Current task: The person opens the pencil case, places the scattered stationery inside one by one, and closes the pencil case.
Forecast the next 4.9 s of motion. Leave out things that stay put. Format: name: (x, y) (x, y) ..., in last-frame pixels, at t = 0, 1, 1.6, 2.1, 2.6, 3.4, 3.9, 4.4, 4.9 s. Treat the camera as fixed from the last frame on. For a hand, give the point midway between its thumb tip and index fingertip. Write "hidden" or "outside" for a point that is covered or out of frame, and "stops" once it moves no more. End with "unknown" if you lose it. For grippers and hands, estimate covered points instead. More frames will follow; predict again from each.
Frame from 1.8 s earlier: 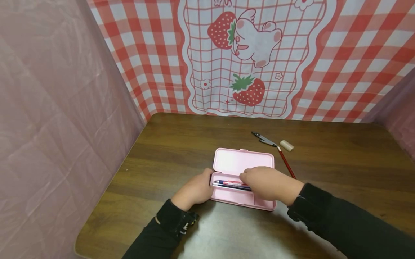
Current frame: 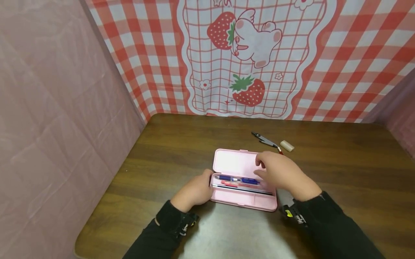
red pencil: (280, 150) (280, 150) (299, 173) (296, 171) (281, 171) (250, 186) (244, 191) (243, 189) (240, 189)
right hand: (259, 170) (294, 165) (296, 174) (293, 170) (280, 170) (256, 187) (250, 191) (249, 189) (246, 189)

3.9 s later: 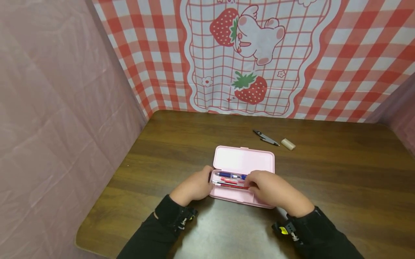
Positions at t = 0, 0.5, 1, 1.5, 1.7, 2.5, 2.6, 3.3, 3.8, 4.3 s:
right hand: (250, 188) (249, 186) (246, 186) (245, 186) (246, 186) (269, 162) (277, 156) (288, 140) stops

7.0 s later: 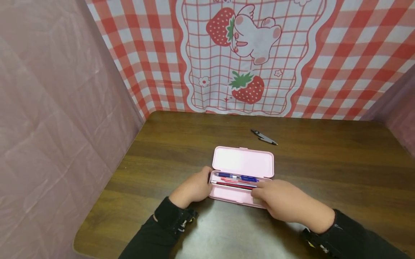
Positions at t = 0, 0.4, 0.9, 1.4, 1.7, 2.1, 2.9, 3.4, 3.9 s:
right hand: (259, 200) (257, 200) (261, 198) (261, 197) (267, 173) (275, 154) (267, 135) (266, 139) (264, 141)

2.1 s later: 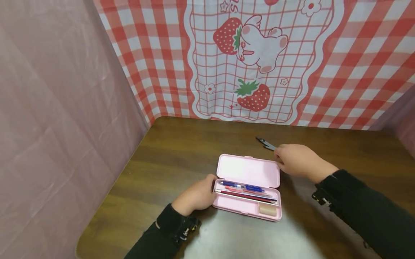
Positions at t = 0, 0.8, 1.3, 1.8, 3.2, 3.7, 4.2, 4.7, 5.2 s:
gray drawing compass: (268, 145) (266, 144) (267, 144) (265, 145) (262, 153) (246, 183) (240, 203) (233, 203) (231, 202)
right hand: (280, 162) (273, 142) (271, 146) (269, 148) (264, 157) (251, 186) (245, 203) (237, 205) (236, 205)

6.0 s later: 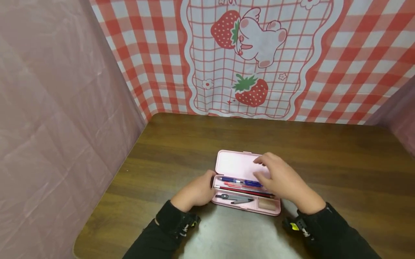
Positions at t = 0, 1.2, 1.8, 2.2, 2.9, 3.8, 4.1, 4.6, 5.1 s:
pink pencil case: (246, 183) (245, 182) (247, 182) (246, 186) (244, 190) stops
right hand: (257, 170) (277, 155) (276, 154) (267, 164) (250, 186) (246, 197) (247, 196) (246, 197) (246, 200)

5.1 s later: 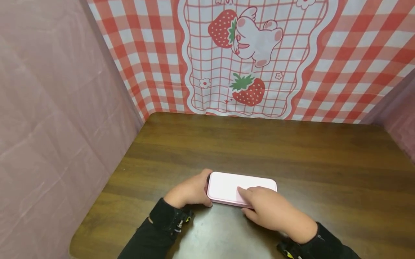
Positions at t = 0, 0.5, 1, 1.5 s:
left hand: (217, 188) (220, 185) (226, 180) unknown
right hand: (243, 198) (265, 189) (266, 186) unknown

